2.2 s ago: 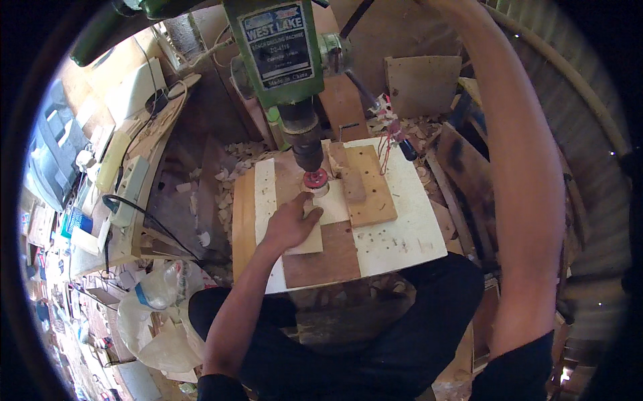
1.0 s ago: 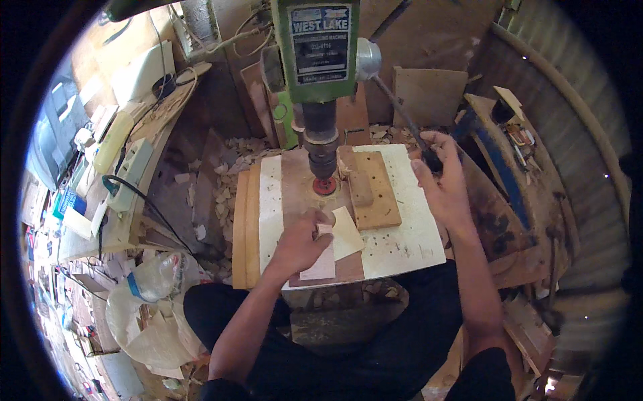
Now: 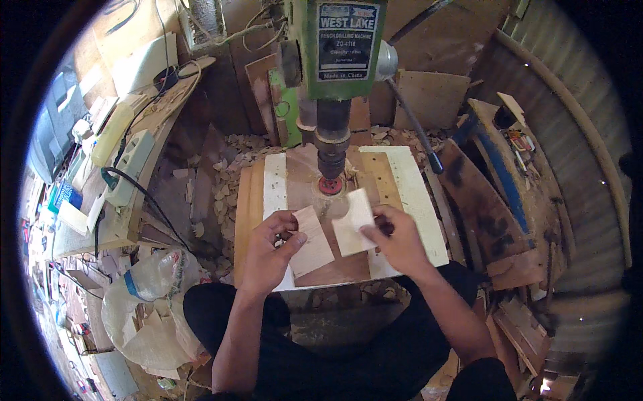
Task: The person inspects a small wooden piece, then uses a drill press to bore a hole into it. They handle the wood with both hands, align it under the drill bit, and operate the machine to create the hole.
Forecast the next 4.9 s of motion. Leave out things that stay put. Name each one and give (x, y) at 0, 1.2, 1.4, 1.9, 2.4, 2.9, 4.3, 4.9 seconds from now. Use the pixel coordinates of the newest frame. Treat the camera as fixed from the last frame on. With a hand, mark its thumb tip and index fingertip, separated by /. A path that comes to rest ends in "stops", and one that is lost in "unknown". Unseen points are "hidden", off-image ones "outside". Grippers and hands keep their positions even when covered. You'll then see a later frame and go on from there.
pale notched plywood piece: (354, 225) (338, 246) (340, 247) (342, 246) (334, 238) (337, 238) (341, 244) (342, 239)
pinkish notched plywood piece: (309, 242) (334, 244) (337, 245) (339, 244) (331, 237) (335, 237) stops
left hand: (304, 237)/(301, 219) (315, 253)/(331, 233) (315, 253)/(331, 234) (316, 250)/(326, 228) (305, 245)/(316, 219) (308, 247)/(319, 218) (309, 258)/(322, 226) (310, 244)/(325, 219)
right hand: (362, 230)/(369, 224) (349, 256)/(357, 235) (351, 255)/(360, 235) (355, 252)/(367, 236) (345, 277)/(349, 235) (345, 277)/(350, 235) (344, 286)/(352, 245) (348, 286)/(352, 239)

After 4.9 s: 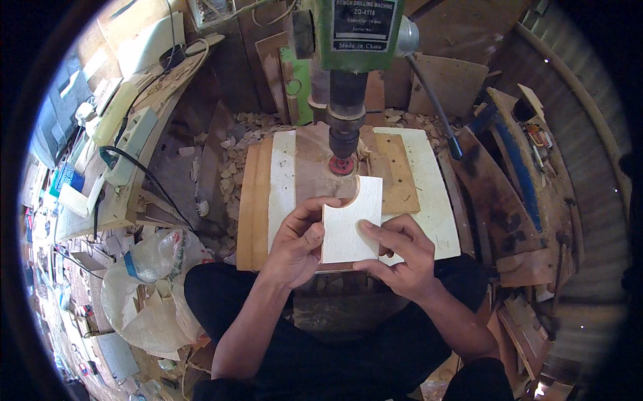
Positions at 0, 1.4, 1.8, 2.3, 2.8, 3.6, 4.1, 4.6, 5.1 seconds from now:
pale notched plywood piece: (352, 223) (377, 244) (392, 269) (362, 214) (355, 218) (355, 213) (355, 214) hidden hidden
pinkish notched plywood piece: (350, 222) (376, 237) (394, 260) (362, 207) (355, 214) (355, 208) (355, 209) (388, 252) (386, 243)
left hand: (317, 228)/(335, 201) (338, 263)/(343, 229) (349, 285)/(358, 267) (337, 227)/(341, 208) (331, 223)/(335, 212) (328, 222)/(335, 201) (327, 221)/(334, 204) (347, 261)/(363, 253) (340, 251)/(352, 237)
right hand: (355, 273)/(363, 224) (362, 268)/(372, 255) (371, 271)/(380, 267) (367, 231)/(375, 215) (369, 224)/(371, 212) (370, 220)/(369, 208) (369, 220)/(371, 210) (383, 263)/(395, 236) (389, 242)/(392, 224)

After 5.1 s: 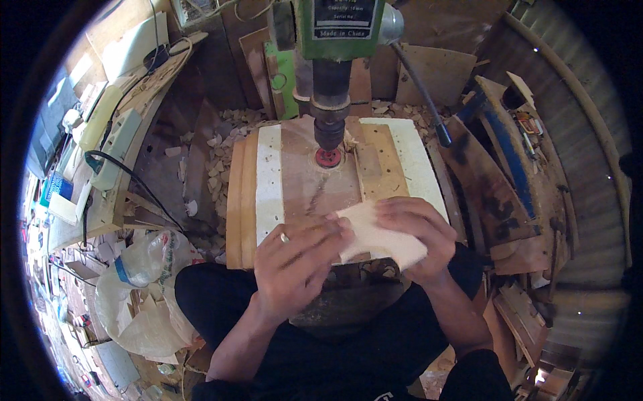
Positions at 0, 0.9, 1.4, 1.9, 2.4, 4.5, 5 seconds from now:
pale notched plywood piece: hidden (351, 229) (343, 215) (350, 219) (378, 205) (360, 203) (349, 218)
pinkish notched plywood piece: (376, 235) hidden hidden (344, 203) (337, 203) stops
small wooden box assembly: (62, 209) (62, 209) (62, 209) (62, 209) (62, 209) (328, 223) (323, 228)
left hand: (329, 244)/(340, 230) (328, 241)/(334, 216) (331, 231)/(330, 208) (323, 231)/(324, 201) (46, 216)/(38, 206) (331, 245)/(315, 196) (329, 254)/(325, 201)
right hand: (380, 234)/(381, 215) (365, 233)/(363, 222) (352, 228)/(362, 195) (363, 217)/(371, 204) (389, 205)/(398, 192) (374, 215)/(383, 180) (360, 234)/(362, 196)

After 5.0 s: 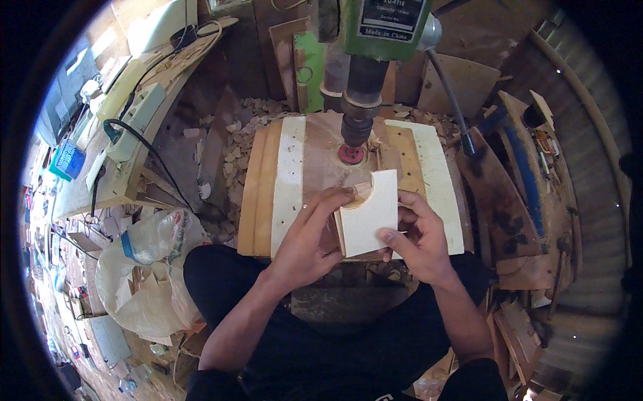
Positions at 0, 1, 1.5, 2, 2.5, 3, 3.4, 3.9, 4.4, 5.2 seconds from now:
pale notched plywood piece: (369, 216) (382, 246) (413, 266) (387, 235) (368, 227) (370, 225) (370, 225) (370, 225) (371, 226) (383, 240)
small wooden box assembly: (342, 223) (341, 216) (343, 241) (340, 219) (332, 236) (332, 235) (331, 235) (330, 234) (330, 234) (343, 221)
left hand: (344, 249)/(348, 196) (349, 265)/(350, 235) (360, 284)/(367, 288) (351, 264)/(360, 237) (357, 275)/(346, 207) (357, 274)/(341, 204) (355, 274)/(342, 203) (357, 275)/(343, 204) (356, 272)/(342, 227) (351, 277)/(349, 261)
right hand: (379, 233)/(384, 195) (380, 255)/(391, 220) (381, 284)/(398, 243) (379, 247)/(385, 222) (376, 240)/(375, 223) (379, 237)/(378, 221) (378, 238)/(379, 223) (379, 240)/(379, 223) (380, 242)/(381, 223) (383, 251)/(386, 230)

